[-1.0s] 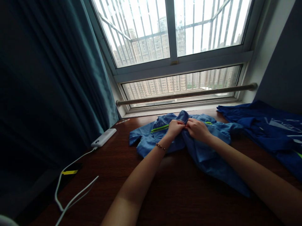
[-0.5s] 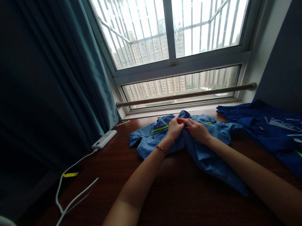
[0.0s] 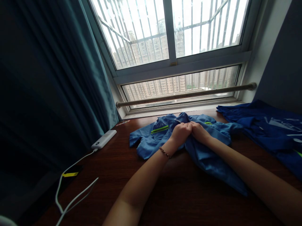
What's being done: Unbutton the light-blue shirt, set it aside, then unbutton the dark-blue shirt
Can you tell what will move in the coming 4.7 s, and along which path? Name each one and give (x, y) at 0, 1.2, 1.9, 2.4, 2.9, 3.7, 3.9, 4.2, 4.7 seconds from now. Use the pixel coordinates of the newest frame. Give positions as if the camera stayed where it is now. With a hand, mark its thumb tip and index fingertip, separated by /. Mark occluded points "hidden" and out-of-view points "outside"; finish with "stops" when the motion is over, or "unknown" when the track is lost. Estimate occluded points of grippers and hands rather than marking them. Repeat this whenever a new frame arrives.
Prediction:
light-blue shirt: (189, 141) (189, 140) (188, 140) (189, 140) (190, 134) (181, 129) (183, 135) (184, 141) (183, 144)
left hand: (187, 128)/(189, 128) (185, 127)/(187, 124) (185, 127)/(190, 126) (187, 127)/(187, 126) (176, 118)/(176, 119) (148, 97)/(147, 97) (155, 100)/(155, 100) (169, 114)/(166, 110) (184, 124)/(180, 121)
right hand: (190, 127)/(188, 129) (187, 127)/(187, 129) (187, 127)/(188, 126) (190, 124)/(190, 123) (204, 114)/(208, 111) (189, 121)/(192, 124) (193, 122)/(190, 116) (192, 125)/(188, 119) (191, 122)/(192, 113)

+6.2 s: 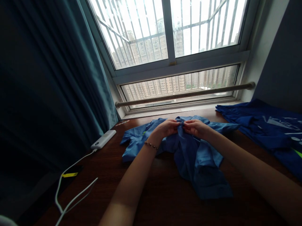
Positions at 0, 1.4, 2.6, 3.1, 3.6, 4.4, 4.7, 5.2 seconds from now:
light-blue shirt: (184, 143) (184, 142) (185, 142) (175, 141) (180, 131) (175, 138) (149, 126) (132, 125)
left hand: (182, 124)/(181, 124) (181, 128)/(187, 122) (178, 151)/(177, 124) (173, 124)/(175, 120) (173, 117)/(173, 114) (182, 150)/(182, 123) (153, 126)/(154, 121) (133, 132)/(130, 127)
right hand: (182, 123)/(184, 126) (185, 125)/(185, 124) (199, 125)/(203, 120) (181, 129)/(180, 130) (185, 123)/(189, 110) (194, 125)/(191, 121) (195, 125)/(192, 124) (189, 132)/(187, 132)

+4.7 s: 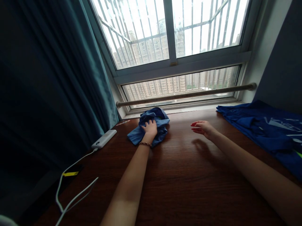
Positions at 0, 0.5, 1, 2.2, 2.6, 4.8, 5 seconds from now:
light-blue shirt: (150, 126) (133, 125) (132, 125) (117, 127) stops
dark-blue shirt with neon stripes: (271, 129) (271, 129) (271, 129) hidden (272, 137) (183, 182) (189, 176)
left hand: (154, 127)/(155, 121) (134, 132)/(131, 127) (133, 130)/(128, 130) (161, 131)/(159, 126) (160, 131)/(159, 125) (145, 125)/(145, 118) (146, 121)/(145, 116)
right hand: (195, 126)/(193, 124) (190, 132)/(188, 132) (190, 135)/(188, 134) unknown

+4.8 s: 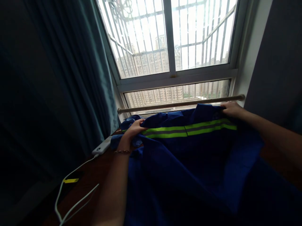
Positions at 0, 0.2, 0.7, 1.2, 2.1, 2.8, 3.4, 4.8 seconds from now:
dark-blue shirt with neon stripes: (193, 163) (195, 164) (198, 171) (199, 168) (195, 167) (198, 166) (198, 162) (197, 159)
left hand: (150, 130)/(150, 124) (150, 126)/(149, 122) (176, 160)/(178, 150) (168, 131)/(168, 132) unknown
right hand: (222, 112)/(221, 112) (212, 114)/(212, 110) (204, 147)/(199, 142) (226, 118)/(225, 121) (219, 131)/(217, 127) (222, 123)/(223, 121) (185, 133)/(184, 134) unknown

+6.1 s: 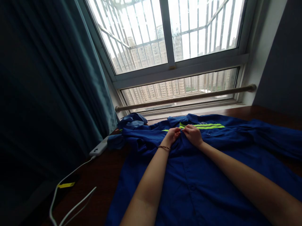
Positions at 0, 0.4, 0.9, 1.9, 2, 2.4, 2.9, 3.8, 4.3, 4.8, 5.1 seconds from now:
left hand: (180, 129)/(180, 130) (181, 130)/(181, 130) (184, 131)/(184, 131) (187, 131)/(187, 135) (186, 129)/(185, 135) (189, 137)/(185, 135) (182, 131)/(182, 130) unknown
right hand: (183, 130)/(184, 133) (184, 131)/(185, 133) (187, 130)/(184, 125) (193, 122)/(193, 121) (197, 116)/(196, 115) (201, 114)/(201, 112) (198, 124)/(198, 119) (185, 132)/(185, 133) (184, 132)/(181, 132) stops

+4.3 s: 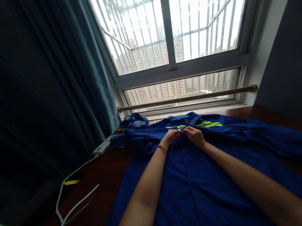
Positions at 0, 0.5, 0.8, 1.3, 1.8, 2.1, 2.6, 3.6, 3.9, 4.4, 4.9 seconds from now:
left hand: (181, 131)/(180, 132) (181, 132)/(180, 132) (182, 130)/(180, 132) (183, 129)/(182, 133) (186, 131)/(186, 131) (191, 142)/(187, 137) (168, 130)/(169, 130) (187, 136)/(185, 141) (184, 137)/(183, 139) (184, 138)/(181, 141) (183, 137)/(181, 138)
right hand: (185, 132)/(182, 132) (184, 133)/(181, 133) (184, 133)/(182, 134) (185, 132)/(184, 133) (187, 130)/(184, 129) (192, 122)/(189, 122) (201, 116)/(197, 114) (189, 129)/(189, 122) (183, 145)/(182, 146) (185, 139)/(185, 141) (185, 140)/(181, 139)

